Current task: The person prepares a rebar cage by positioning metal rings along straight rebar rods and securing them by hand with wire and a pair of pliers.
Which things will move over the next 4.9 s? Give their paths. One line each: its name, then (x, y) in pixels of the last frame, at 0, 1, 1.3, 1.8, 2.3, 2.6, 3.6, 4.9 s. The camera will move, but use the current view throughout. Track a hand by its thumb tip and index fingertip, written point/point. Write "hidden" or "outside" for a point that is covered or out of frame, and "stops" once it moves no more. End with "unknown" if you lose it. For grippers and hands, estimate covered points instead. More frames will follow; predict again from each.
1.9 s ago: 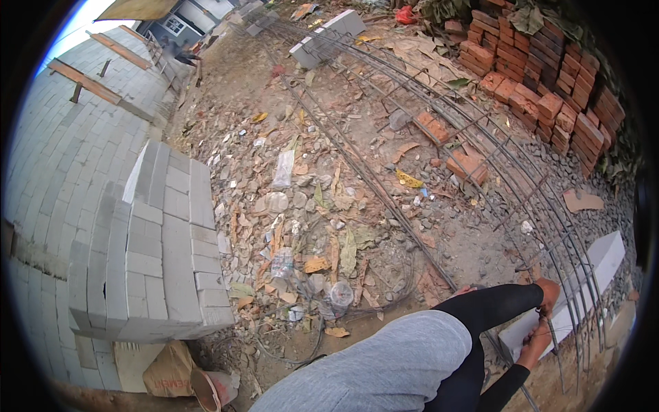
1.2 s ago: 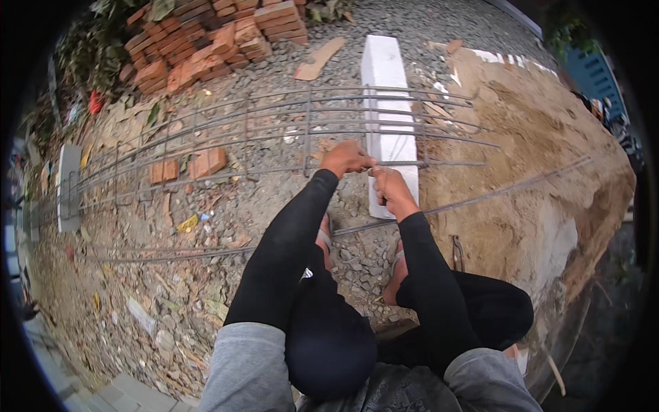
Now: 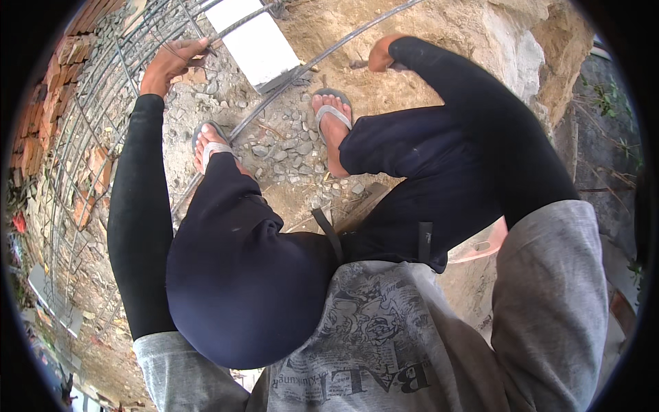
long-handled steel pliers: (371, 65) (243, 97) (234, 85) (222, 89) (229, 83) (230, 80) (219, 78) (224, 82)
thin tie wire: hidden (222, 63) (217, 57) (217, 49) (217, 44) (220, 42) (216, 43) (210, 50)
left hand: (206, 40)/(205, 47) (216, 38)/(210, 47) (220, 37)/(214, 45) (218, 38)/(214, 46) (219, 36)/(213, 46) (221, 38)/(215, 44) (221, 37)/(215, 47) (213, 43)/(207, 56)
right hand: (386, 69)/(390, 69) (279, 127)/(274, 93) (249, 110)/(254, 88) (247, 104)/(245, 95) (240, 106)/(247, 93) (242, 97)/(249, 87) (237, 89)/(245, 81) (238, 88)/(234, 88)

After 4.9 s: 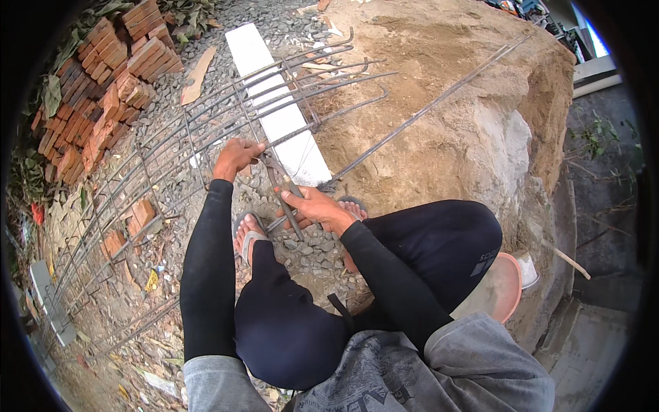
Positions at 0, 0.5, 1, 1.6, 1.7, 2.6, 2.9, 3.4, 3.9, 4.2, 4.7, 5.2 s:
long-handled steel pliers: (282, 188) (286, 186) (291, 183) (292, 185) (292, 186) (292, 182) (290, 184) (291, 184) (294, 175) (290, 178) (309, 176) (303, 166)
left hand: (265, 145)/(258, 154) (266, 146)/(259, 152) (271, 138)/(267, 148) (270, 138)/(264, 149) (269, 137)/(264, 149) (270, 136)/(265, 148) (269, 137)/(264, 148) (271, 136)/(264, 148) (268, 138)/(266, 149) (266, 134)/(263, 145) (282, 137)/(274, 141) (277, 136)/(268, 141)
right hand: (286, 192)/(281, 190) (282, 199)/(288, 195) (301, 180)/(296, 200) (302, 202)/(302, 185) (303, 205)/(302, 182) (301, 201)/(299, 177) (295, 192)/(294, 186) (296, 191)/(294, 187) (306, 195)/(319, 182) (294, 192)/(302, 205) (309, 189)/(308, 189) (307, 188)/(323, 191)

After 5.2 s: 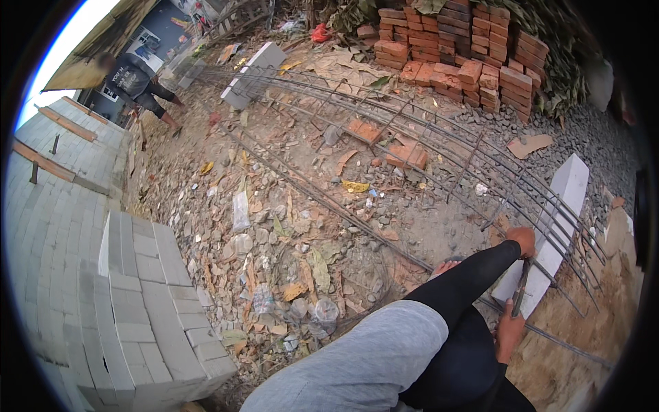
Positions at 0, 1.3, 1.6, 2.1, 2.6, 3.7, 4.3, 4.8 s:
long-handled steel pliers: (520, 289) (521, 288) (513, 291) (512, 287) (482, 300) (493, 301) (541, 288) (541, 288)
thin tie wire: hidden (525, 254) (526, 256) (527, 253) (499, 270) (483, 159) (525, 262) (533, 269)
left hand: (530, 253)/(523, 247) (529, 248)/(517, 246) (528, 251)/(517, 247) (531, 249)/(520, 246) (510, 263)/(507, 265) (485, 152)/(483, 151) (530, 247)/(529, 239) (547, 223)/(551, 216)
right hand: (507, 302)/(505, 315) (504, 307)/(520, 309) (509, 298)/(497, 295) (499, 298)/(501, 305) (479, 307)/(483, 296) (482, 312)/(495, 297) (541, 274)/(513, 266) (546, 305)/(533, 286)

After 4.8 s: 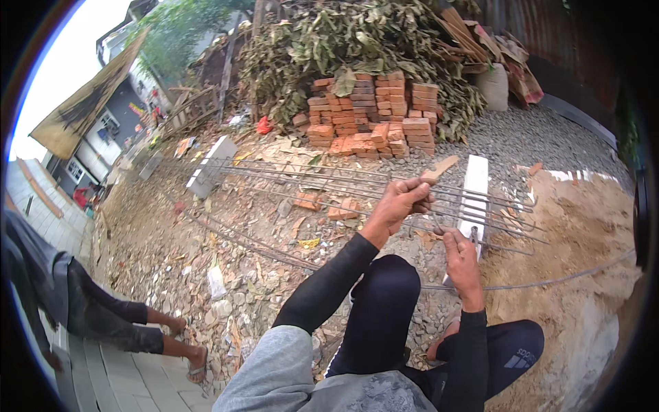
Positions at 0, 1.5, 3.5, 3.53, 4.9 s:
thin tie wire: (433, 218) (460, 232) (429, 230) (429, 230) (420, 229)
left hand: (426, 188)/(432, 186) (450, 227)/(449, 232) (420, 233)/(417, 231) stops
right hand: (455, 232)/(443, 230) (465, 240)/(465, 225) (441, 231)/(440, 230) (440, 228)/(439, 227) (423, 226)/(428, 232)

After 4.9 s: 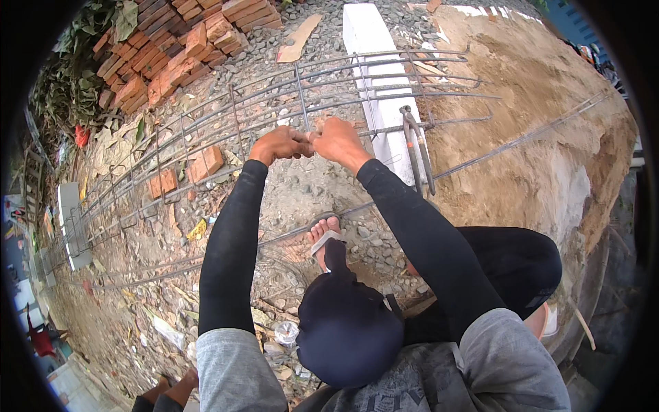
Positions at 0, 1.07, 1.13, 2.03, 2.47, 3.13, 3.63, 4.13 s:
thin tie wire: (310, 143) (317, 149) (310, 150) (326, 146) (319, 155) (308, 157) (305, 160) (312, 142)
right hand: (312, 139)/(324, 140) (314, 153)/(319, 156) (310, 155)/(316, 156) (320, 150)/(326, 147) (325, 166)/(328, 158) (306, 178)/(304, 156) (303, 175)/(303, 156) (317, 129)/(316, 131)

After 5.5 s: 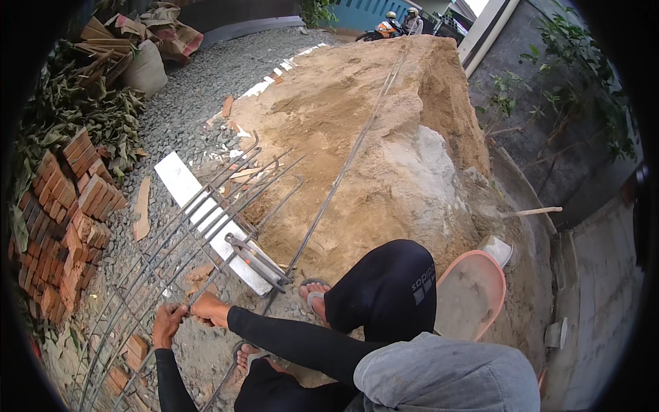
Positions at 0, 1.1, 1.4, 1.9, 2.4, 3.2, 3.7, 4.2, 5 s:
long-handled steel pliers: (255, 262) (251, 260) (251, 262) (236, 301) (229, 332) (224, 330) (225, 318) (220, 326) (226, 329)
right hand: (190, 310)/(194, 317) (234, 264)/(239, 254) (243, 271)/(253, 245) (229, 315)/(225, 301) (235, 347)/(225, 327) (222, 339)/(222, 331) (232, 335)/(240, 320) (228, 340)/(228, 327) (229, 332)/(233, 346)

